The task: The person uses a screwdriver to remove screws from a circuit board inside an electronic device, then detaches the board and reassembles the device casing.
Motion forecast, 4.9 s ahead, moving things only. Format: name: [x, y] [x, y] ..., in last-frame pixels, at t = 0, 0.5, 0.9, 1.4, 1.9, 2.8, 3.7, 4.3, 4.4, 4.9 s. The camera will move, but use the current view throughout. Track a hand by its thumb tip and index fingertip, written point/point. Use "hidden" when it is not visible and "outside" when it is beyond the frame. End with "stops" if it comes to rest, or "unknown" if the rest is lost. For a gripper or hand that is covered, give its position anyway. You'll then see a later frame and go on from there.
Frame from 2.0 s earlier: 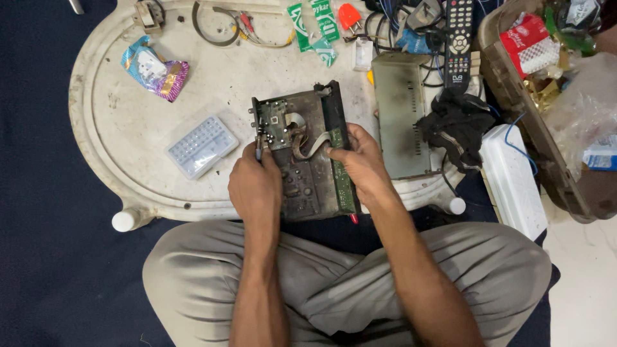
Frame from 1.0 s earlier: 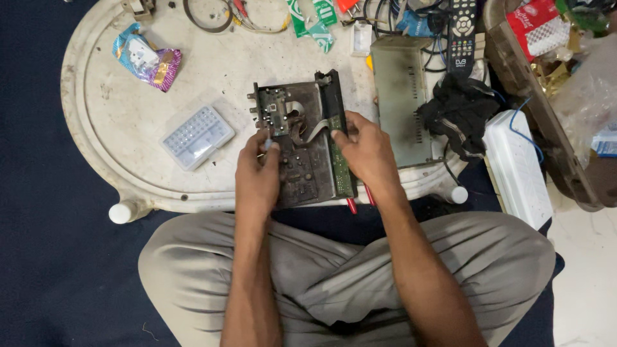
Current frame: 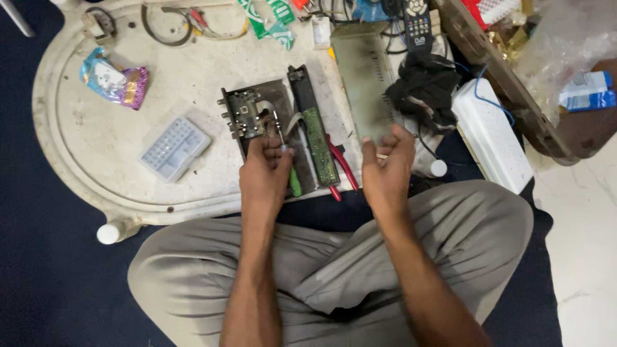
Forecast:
grey vented metal cover: [368, 85] [366, 87] [365, 86] [308, 76] [310, 78] [285, 113] [308, 92] [337, 117] [325, 138] [293, 127]
green-handled screwdriver: [288, 162] [341, 171] [345, 167] [308, 161] [288, 159] [253, 184] [257, 181] [246, 175] [243, 175] [234, 177]
left hand: [289, 150]/[276, 145] [342, 164]/[334, 153] [342, 160]/[336, 148] [318, 142]/[310, 138] [302, 140]/[298, 136] [184, 145]/[223, 124] [258, 168]/[241, 126] [226, 140]/[244, 123] [229, 138]/[236, 116] [220, 135]/[217, 132]
right hand: [367, 140]/[391, 126] [388, 140]/[382, 141] [374, 143]/[367, 147] [349, 150]/[342, 148] [360, 114]/[361, 93] [360, 115]/[352, 105] [350, 120]/[344, 104] [370, 118]/[362, 79] [363, 133]/[350, 94] [397, 92]/[364, 90]

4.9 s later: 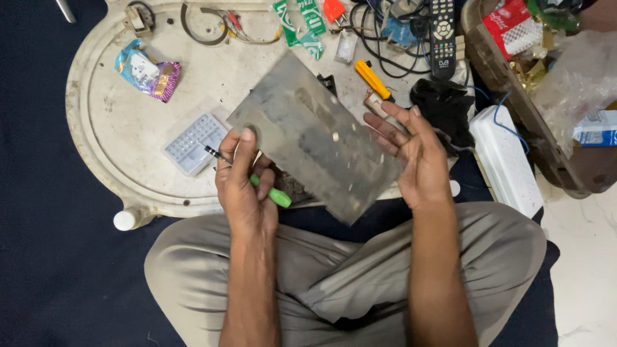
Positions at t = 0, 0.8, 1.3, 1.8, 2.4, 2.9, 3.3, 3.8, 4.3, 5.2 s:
open set-top box chassis with circuit boards: [294, 183] [294, 183] [294, 183] [294, 183] [294, 183] [294, 183] [294, 183] [294, 183] [322, 123] [323, 127]
grey vented metal cover: [313, 137] [330, 114] [349, 103] [356, 106] [332, 120] [308, 151] [303, 143] [297, 146] [293, 142] [286, 144]
green-handled screwdriver: [254, 179] [263, 186] [287, 182] [299, 182] [246, 151] [243, 143] hidden hidden hidden hidden
left hand: [246, 138]/[242, 134] [233, 136]/[251, 131] [272, 134]/[290, 132] [284, 160]/[290, 146] [243, 153]/[238, 141] [242, 156]/[242, 145] [282, 148]/[265, 138] [276, 149]/[263, 137] [271, 146]/[260, 133] [262, 149]/[252, 141]
right hand: [417, 112]/[384, 108] [442, 95]/[402, 89] [400, 107]/[388, 89] [409, 104]/[392, 90] [366, 116]/[355, 104] [328, 127]/[323, 120] [327, 128]/[325, 113] [340, 142]/[349, 125] [331, 151]/[337, 137] [327, 150]/[338, 133]

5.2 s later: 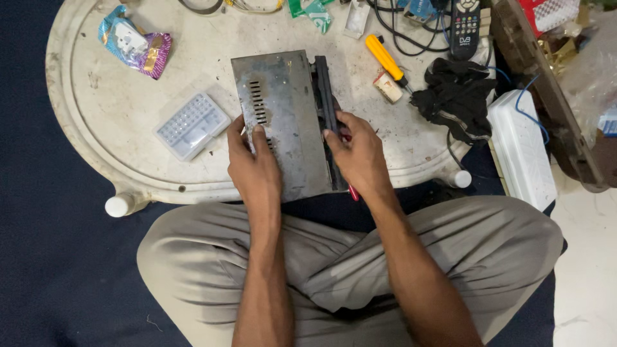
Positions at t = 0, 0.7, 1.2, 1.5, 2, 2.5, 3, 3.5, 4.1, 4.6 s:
open set-top box chassis with circuit boards: [323, 111] [319, 105] [309, 111] [305, 108] [299, 121] [302, 118] [302, 119] [310, 118] [318, 118] [322, 119]
grey vented metal cover: [282, 125] [275, 128] [256, 127] [254, 130] [230, 116] [230, 117] [226, 116] [251, 130] [265, 128] [275, 126]
left hand: [256, 131]/[245, 121] [248, 130]/[239, 119] [229, 134]/[217, 123] [227, 131]/[215, 119] [201, 129]/[190, 117] [199, 131]/[190, 119] [196, 132]/[186, 121] [214, 132]/[210, 123] [227, 123]/[227, 114] [249, 128]/[264, 128]
right hand: [327, 133]/[340, 113] [320, 144]/[323, 118] [315, 140]/[318, 126] [317, 159]/[307, 142] [298, 197]/[300, 146] [303, 192]/[305, 154] [310, 193]/[311, 153] [317, 193]/[315, 141] [317, 201]/[301, 151] [319, 199]/[314, 146]

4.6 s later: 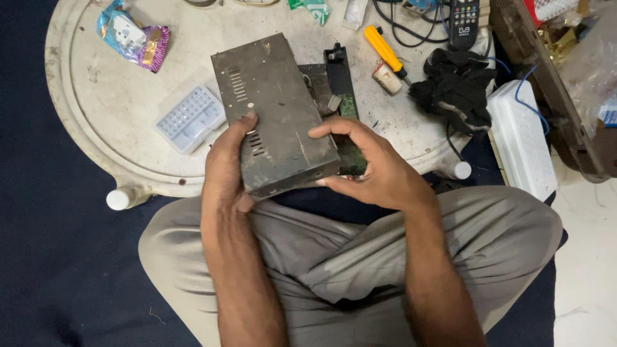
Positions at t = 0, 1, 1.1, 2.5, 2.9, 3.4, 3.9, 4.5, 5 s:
open set-top box chassis with circuit boards: [323, 106] [339, 103] [341, 103] [328, 99] [323, 101] [323, 105] [322, 108] [307, 122] [287, 129]
grey vented metal cover: [276, 114] [286, 116] [289, 118] [315, 140] [312, 142] [314, 147] [316, 148] [332, 166] [337, 172]
left hand: [249, 115]/[265, 116] [274, 132]/[283, 120] [276, 127]/[287, 118] [315, 167]/[275, 128] [301, 171]/[279, 143] [295, 178]/[283, 154] [289, 175]/[281, 149] [311, 193]/[297, 162] [316, 205]/[299, 179]
right hand: [320, 187]/[315, 134] [334, 109]/[353, 82] [330, 112]/[346, 85] [393, 132]/[363, 92] [392, 114]/[355, 93] [388, 114]/[356, 97] [388, 124]/[364, 105] [333, 125]/[328, 102] [330, 121]/[322, 103]

